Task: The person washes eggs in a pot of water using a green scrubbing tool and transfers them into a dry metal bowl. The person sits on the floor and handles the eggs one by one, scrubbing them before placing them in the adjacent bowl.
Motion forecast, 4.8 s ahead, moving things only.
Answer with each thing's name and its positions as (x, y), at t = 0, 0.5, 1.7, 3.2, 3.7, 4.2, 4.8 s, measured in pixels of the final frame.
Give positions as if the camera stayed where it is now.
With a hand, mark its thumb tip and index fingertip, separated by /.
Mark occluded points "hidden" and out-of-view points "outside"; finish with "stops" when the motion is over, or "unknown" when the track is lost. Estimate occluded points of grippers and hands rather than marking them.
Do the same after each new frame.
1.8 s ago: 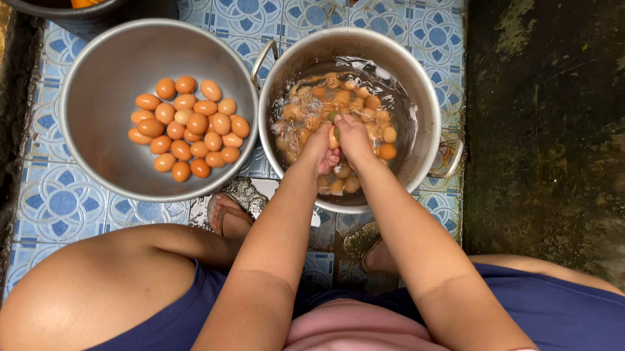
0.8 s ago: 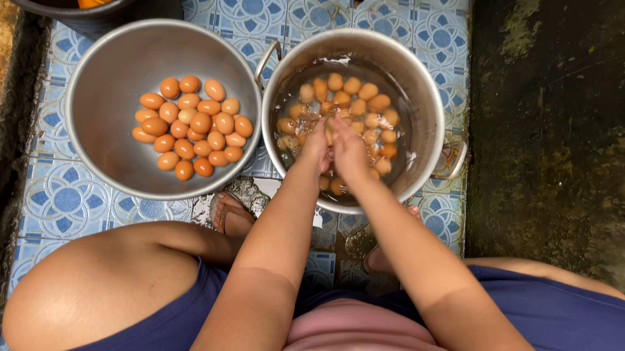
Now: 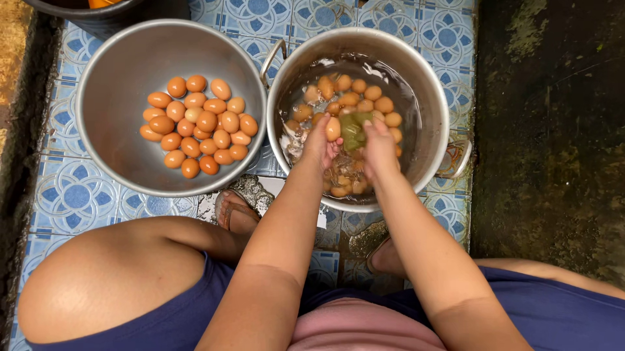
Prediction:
green scrubbing pad: (353, 130) (362, 144) (375, 141) (372, 153) (338, 133) (340, 128) (355, 127)
light brown egg: (333, 129) (343, 128) hidden (194, 160) stops
brown egg: hidden hidden hidden (338, 123) hidden hidden (339, 135)
left hand: (329, 112)/(334, 124) (342, 109)/(344, 116) (170, 146)/(178, 153) (341, 124)/(337, 114) (341, 127)/(356, 126) (337, 123)/(345, 132) (331, 119)/(340, 130)
right hand: (361, 120)/(364, 113) (355, 135)/(354, 130) (382, 135)/(385, 135) (381, 146)/(383, 145) (355, 112)/(351, 111) (345, 130)/(339, 121) (356, 122)/(353, 131)

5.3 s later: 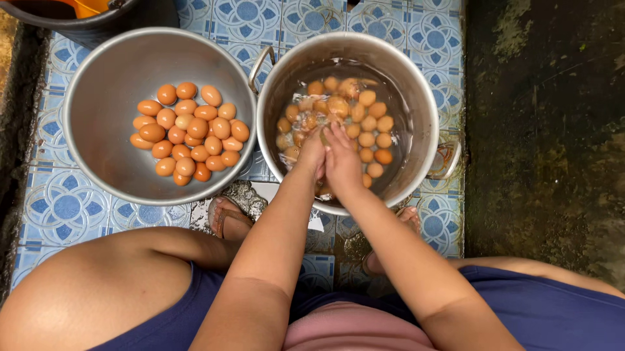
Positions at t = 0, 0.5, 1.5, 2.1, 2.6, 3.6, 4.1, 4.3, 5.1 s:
green scrubbing pad: (325, 135) (359, 153) (357, 156) (334, 120) (353, 153) (349, 161) (329, 138) (319, 127) (361, 152)
brown egg: (330, 135) (328, 134) (327, 129) (331, 138) (324, 131) (317, 126) (275, 113) (259, 108) (197, 89)
left hand: (329, 124)/(336, 127) (328, 115)/(329, 123) (318, 114)/(320, 126) (331, 122)/(334, 130) (316, 116)/(322, 126) (298, 108)/(320, 123) (317, 121)/(328, 129) (316, 116)/(327, 123) (207, 85)/(191, 90)
right hand: (329, 148)/(324, 129) (371, 142)/(367, 143) (369, 143)/(367, 146) (333, 115)/(329, 120) (365, 147)/(367, 147) (358, 147)/(356, 149) (324, 126)/(320, 112) (321, 134)/(319, 117) (368, 143)/(366, 141)

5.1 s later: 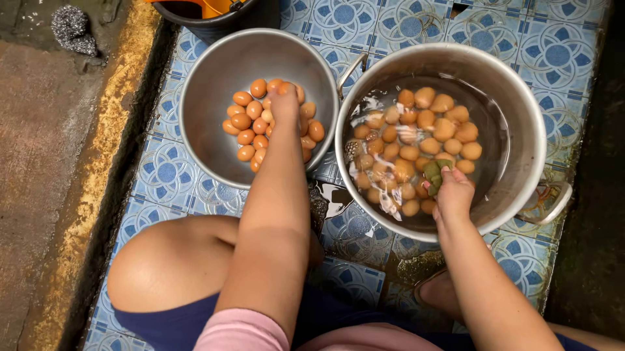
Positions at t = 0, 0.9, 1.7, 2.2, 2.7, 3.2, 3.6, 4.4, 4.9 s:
green scrubbing pad: (436, 174) (443, 175) (438, 173) (421, 177) (410, 149) (403, 149) (424, 162) (418, 179) (399, 136)
brown egg: (286, 89) hidden (314, 112) stops
brown egg: hidden hidden hidden (400, 126) (399, 136) (398, 149) (396, 150) (391, 145) (391, 145)
left hand: (296, 86)/(280, 89) (306, 83)/(302, 73) (396, 134)/(388, 121) (407, 121)/(401, 116) (409, 139)/(416, 144) (397, 145)/(407, 151) (391, 135)/(394, 142) (381, 129)/(387, 137) (397, 142)/(401, 146)
right hand: (445, 165)/(444, 162) (456, 169)/(454, 166) (449, 164)/(447, 164) (438, 168)/(437, 168) (406, 164)/(405, 148) (403, 168)/(400, 149) (439, 155)/(436, 154) (432, 164)/(431, 162) (404, 143)/(404, 136)

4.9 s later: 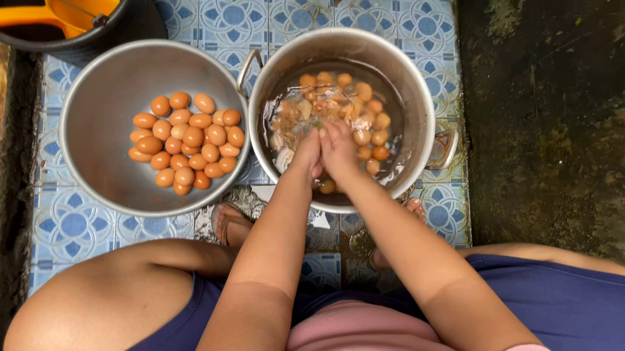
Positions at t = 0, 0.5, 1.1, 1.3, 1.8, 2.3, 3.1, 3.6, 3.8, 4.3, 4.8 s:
green scrubbing pad: (317, 125) (336, 150) (314, 134) (318, 129) (343, 152) (313, 141) (344, 141) (318, 135) (335, 165) (322, 149) (359, 150)
brown egg: (313, 135) (312, 134) (321, 147) (324, 151) (312, 137) (316, 137) (321, 137) (314, 140) (311, 141) (269, 118) (197, 80)
left hand: (318, 131)/(324, 134) (303, 130)/(313, 135) (307, 130)/(316, 135) (320, 131)/(329, 139) (301, 118)/(313, 131) (310, 135)/(317, 136) (312, 122)/(314, 132) (322, 131)/(328, 136) (298, 135)/(304, 141) (322, 136)/(318, 136) (210, 73)/(184, 72)
right hand: (323, 130)/(322, 123) (342, 146)/(339, 141) (314, 152)/(308, 140) (320, 127)/(315, 123) (349, 150)/(344, 149) (314, 158)/(309, 145) (347, 127)/(352, 130) (322, 140)/(318, 131) (340, 165)/(334, 158) (327, 149)/(321, 141) (367, 140)/(363, 135)

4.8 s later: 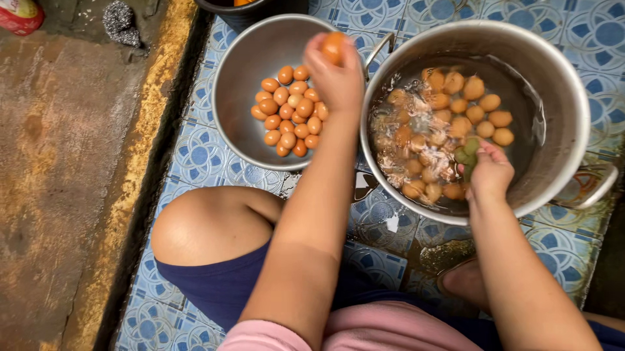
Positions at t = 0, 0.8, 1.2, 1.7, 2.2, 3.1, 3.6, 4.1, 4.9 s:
green scrubbing pad: (467, 156) (466, 160) (469, 161) (462, 160) (437, 162) (445, 154) (449, 150) (424, 139) (451, 176)
brown egg: (333, 47) hidden hidden (283, 119) stops
left hand: (346, 43)/(324, 38) (293, 109)/(277, 112) (271, 79)/(259, 79) (415, 127)/(410, 125) (405, 144)/(392, 142) (432, 126)/(439, 134) (430, 122)/(432, 133) (431, 131)/(435, 138) (426, 121)/(429, 134)
right hand: (481, 148)/(478, 141) (477, 151)/(475, 146) (487, 149)/(484, 147) (476, 154)/(479, 153) (447, 158)/(447, 153) (437, 135)/(433, 126) (454, 139)/(450, 134) (453, 133)/(451, 125) (455, 157)/(453, 161)

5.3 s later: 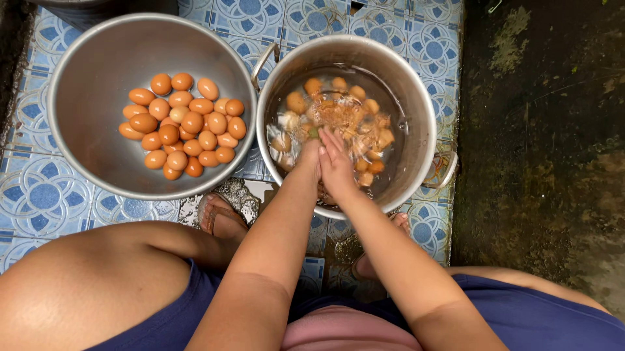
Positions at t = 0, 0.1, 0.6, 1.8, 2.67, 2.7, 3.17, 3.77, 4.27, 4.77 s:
green scrubbing pad: (314, 134) (321, 125) (345, 168) (345, 143) (350, 142) (346, 141) (322, 125) (343, 139) (326, 127) (343, 152)
left hand: (329, 132)/(333, 133) (328, 131)/(333, 135) (315, 118)/(323, 128) (319, 125)/(321, 137) (320, 126)/(328, 135) (322, 124)/(330, 134) (327, 126)/(334, 136) (317, 125)/(326, 135) (325, 131)/(330, 138) (318, 130)/(318, 139)
right hand: (327, 138)/(323, 122) (329, 135)/(325, 118) (349, 154)/(352, 153) (354, 138)/(350, 132) (358, 130)/(355, 121) (354, 128)/(350, 118) (330, 133)/(325, 125) (348, 135)/(346, 123) (331, 138)/(326, 126) (353, 149)/(347, 144)

